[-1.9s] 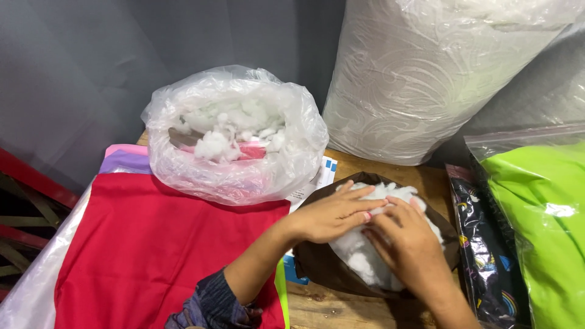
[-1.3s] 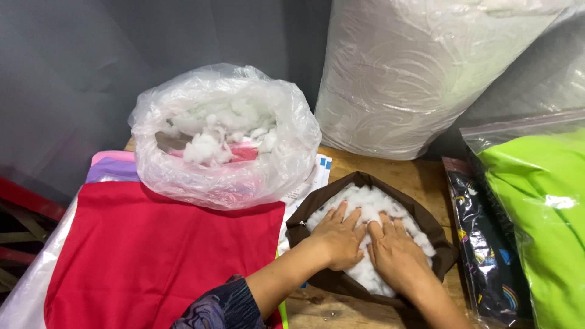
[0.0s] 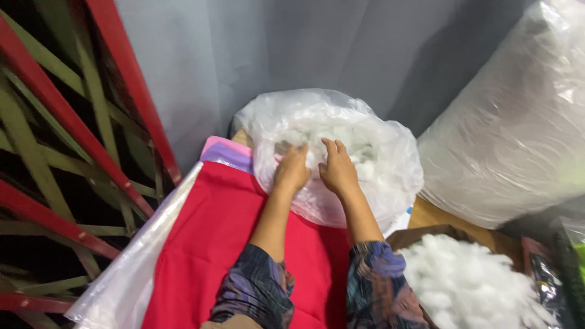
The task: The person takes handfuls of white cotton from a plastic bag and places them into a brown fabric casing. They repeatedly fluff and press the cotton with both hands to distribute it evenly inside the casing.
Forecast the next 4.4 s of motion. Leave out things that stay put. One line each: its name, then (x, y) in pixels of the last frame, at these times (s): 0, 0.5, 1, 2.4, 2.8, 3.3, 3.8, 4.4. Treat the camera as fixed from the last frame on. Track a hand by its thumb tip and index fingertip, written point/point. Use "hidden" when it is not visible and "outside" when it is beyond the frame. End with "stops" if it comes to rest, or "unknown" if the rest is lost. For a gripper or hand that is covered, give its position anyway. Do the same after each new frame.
handful of white cotton: (314, 161) (329, 161) (383, 176) (458, 232) (469, 244) (496, 277) (477, 254) (480, 253)
left hand: (309, 167)/(307, 145) (317, 157)/(322, 149) (402, 193)/(392, 154) (479, 252)/(468, 243) (493, 263)/(479, 255) (510, 300)/(513, 282) (490, 273)/(497, 259) (494, 272)/(498, 262)
right hand: (322, 167)/(324, 141) (336, 167)/(338, 159) (380, 182)/(381, 173) (454, 283)/(471, 300) (472, 297)/(478, 279) (531, 308)/(532, 289) outside outside

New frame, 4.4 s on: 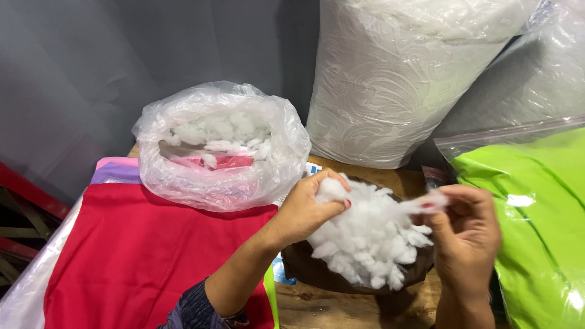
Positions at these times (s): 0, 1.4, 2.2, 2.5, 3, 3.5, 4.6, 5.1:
handful of white cotton: (332, 191) (338, 195) (328, 192) (311, 176) (344, 211) (341, 204) (327, 197) (311, 177)
left hand: (347, 204)/(347, 194) (357, 203)/(357, 203) (331, 204)/(343, 176) (316, 188)/(328, 166) (343, 229)/(362, 183) (341, 219)/(351, 165) (344, 204)/(344, 205) (330, 182)/(323, 182)
right hand: (428, 207)/(444, 194) (396, 209)/(398, 188) (356, 235)/(353, 219) (353, 236)/(347, 207) (380, 231)/(379, 195) (391, 219)/(386, 210) (425, 211)/(423, 204) (406, 204)/(397, 187)

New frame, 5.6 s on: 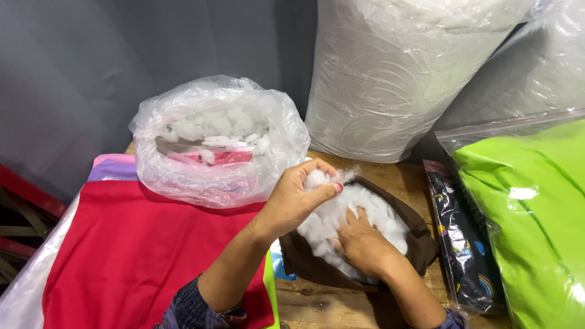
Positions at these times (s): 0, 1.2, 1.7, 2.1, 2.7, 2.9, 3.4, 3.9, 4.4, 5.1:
handful of white cotton: (319, 180) (337, 197) (345, 200) (334, 199) (354, 218) (341, 200) (327, 188) (341, 196) (331, 214) (339, 191)
left hand: (341, 186)/(335, 183) (345, 211)/(362, 184) (344, 213)/(367, 181) (337, 212)/(359, 178) (341, 228)/(375, 191) (356, 206)/(365, 202) (349, 193)/(348, 191) (348, 203)/(353, 189) (330, 226)/(332, 228) (335, 212)/(356, 164)
right hand: (331, 241)/(337, 229) (434, 207)/(443, 201) (371, 215)/(375, 207) (450, 207)/(477, 195) (374, 227)/(375, 221) (403, 218)/(403, 215) (407, 212)/(404, 200) (382, 212)/(376, 184) (342, 240)/(346, 214) (378, 227)/(385, 184)

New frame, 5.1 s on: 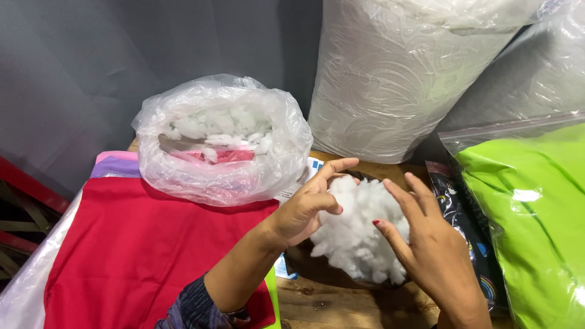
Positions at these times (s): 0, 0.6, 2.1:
handful of white cotton: (341, 190) (366, 199) (327, 186)
left hand: (336, 210)/(358, 163) (364, 214)/(363, 194) (332, 188)/(338, 176)
right hand: (379, 226)/(386, 183) (389, 218)/(386, 199) (450, 199)/(470, 187)

